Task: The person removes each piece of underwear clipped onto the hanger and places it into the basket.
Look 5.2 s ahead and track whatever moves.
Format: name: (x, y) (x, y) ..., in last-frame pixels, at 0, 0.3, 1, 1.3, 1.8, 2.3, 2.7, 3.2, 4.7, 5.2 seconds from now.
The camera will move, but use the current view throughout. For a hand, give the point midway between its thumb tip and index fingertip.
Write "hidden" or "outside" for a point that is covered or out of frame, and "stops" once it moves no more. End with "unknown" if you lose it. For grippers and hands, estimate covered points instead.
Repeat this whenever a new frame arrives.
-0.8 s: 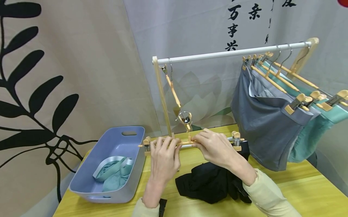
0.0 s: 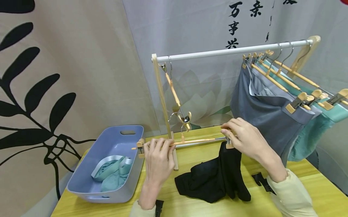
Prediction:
wooden clip hanger: (183, 142) (182, 142) (182, 143) (182, 143) (182, 142) (183, 143) (183, 143) (184, 142) (190, 143) (193, 141)
black underwear: (217, 177) (217, 177) (217, 177) (217, 177) (217, 177) (218, 178) (218, 178) (216, 187) stops
left hand: (171, 143) (170, 144) (170, 144) (170, 144) (170, 144) (170, 144) (171, 144) (171, 144) (183, 148) (224, 181)
right hand: (218, 131) (222, 133) (222, 131) (222, 131) (222, 130) (223, 131) (223, 131) (223, 131) (196, 143) (198, 141)

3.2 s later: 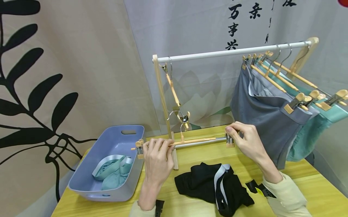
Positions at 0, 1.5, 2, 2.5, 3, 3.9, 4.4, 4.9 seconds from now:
wooden clip hanger: (183, 142) (189, 143) (192, 141) (193, 141) (196, 139) (200, 137) stops
black underwear: (214, 186) (214, 186) (216, 188) (218, 188) (207, 183) (131, 150) (101, 151) (112, 171)
left hand: (171, 143) (182, 147) (223, 181) (213, 182) (197, 174) (118, 146) (89, 151) (99, 153)
right hand: (222, 131) (195, 142) (197, 141) (199, 141) (202, 139) (206, 137) stops

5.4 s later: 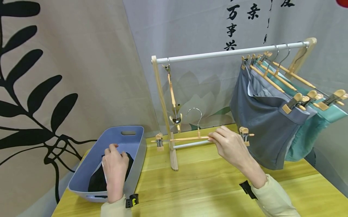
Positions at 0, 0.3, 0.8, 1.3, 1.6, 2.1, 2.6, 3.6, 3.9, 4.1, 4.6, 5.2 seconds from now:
wooden clip hanger: (199, 137) (200, 137) (201, 135) (205, 133) (208, 131) (214, 124) (221, 108) (224, 79) (222, 77) (221, 75) (215, 75) (210, 81)
left hand: (117, 150) (136, 143) (161, 129) (163, 122) (162, 124) (164, 123) (164, 122) (163, 124) (163, 124) (164, 126) (165, 130) (165, 124)
right hand: (206, 138) (205, 137) (207, 136) (211, 133) (214, 132) (220, 125) (228, 110) (232, 79) (230, 77) (231, 77) (226, 79) (220, 85)

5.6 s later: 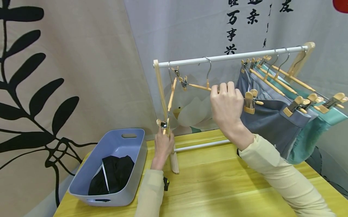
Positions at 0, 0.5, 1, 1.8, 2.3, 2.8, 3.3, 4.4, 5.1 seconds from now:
wooden clip hanger: (208, 88) (204, 89) (196, 90) stops
dark blue-gray underwear: (266, 127) (266, 127) (266, 127) (266, 127) (266, 127) (266, 127) (256, 126) stops
right hand: (215, 90) (207, 91) (199, 97) (197, 118) (219, 106) (259, 80) (269, 84) (270, 84) (272, 86)

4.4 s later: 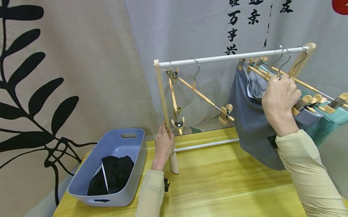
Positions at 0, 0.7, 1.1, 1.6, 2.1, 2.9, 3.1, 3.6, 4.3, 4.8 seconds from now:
wooden clip hanger: (266, 78) (266, 78) (263, 82) (255, 88) (247, 92) (230, 104) (227, 107) (223, 112) (218, 119) (214, 125)
dark blue-gray underwear: (258, 127) (257, 127) (255, 130) (249, 135) (245, 138) (235, 146) (232, 149) (230, 153) (224, 160) (222, 165)
left hand: (165, 126) (165, 126) (165, 126) (165, 126) (165, 126) (165, 126) (165, 126) (165, 126) (159, 118) (165, 112)
right hand: (271, 85) (273, 87) (269, 90) (262, 95) (251, 95) (234, 105) (232, 108) (227, 113) (223, 121) (218, 125)

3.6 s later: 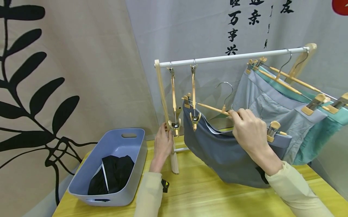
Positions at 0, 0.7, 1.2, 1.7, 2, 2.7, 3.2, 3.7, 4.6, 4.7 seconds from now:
wooden clip hanger: (223, 112) (218, 119) (214, 125) (211, 127) (211, 128) (211, 128) (209, 128) stops
dark blue-gray underwear: (229, 153) (223, 161) (222, 165) (220, 167) (220, 167) (219, 168) (218, 169) stops
left hand: (165, 126) (159, 118) (165, 112) (168, 113) (167, 115) (167, 117) (164, 118) stops
right hand: (227, 113) (223, 121) (218, 125) (215, 128) (214, 128) (214, 128) (213, 128) stops

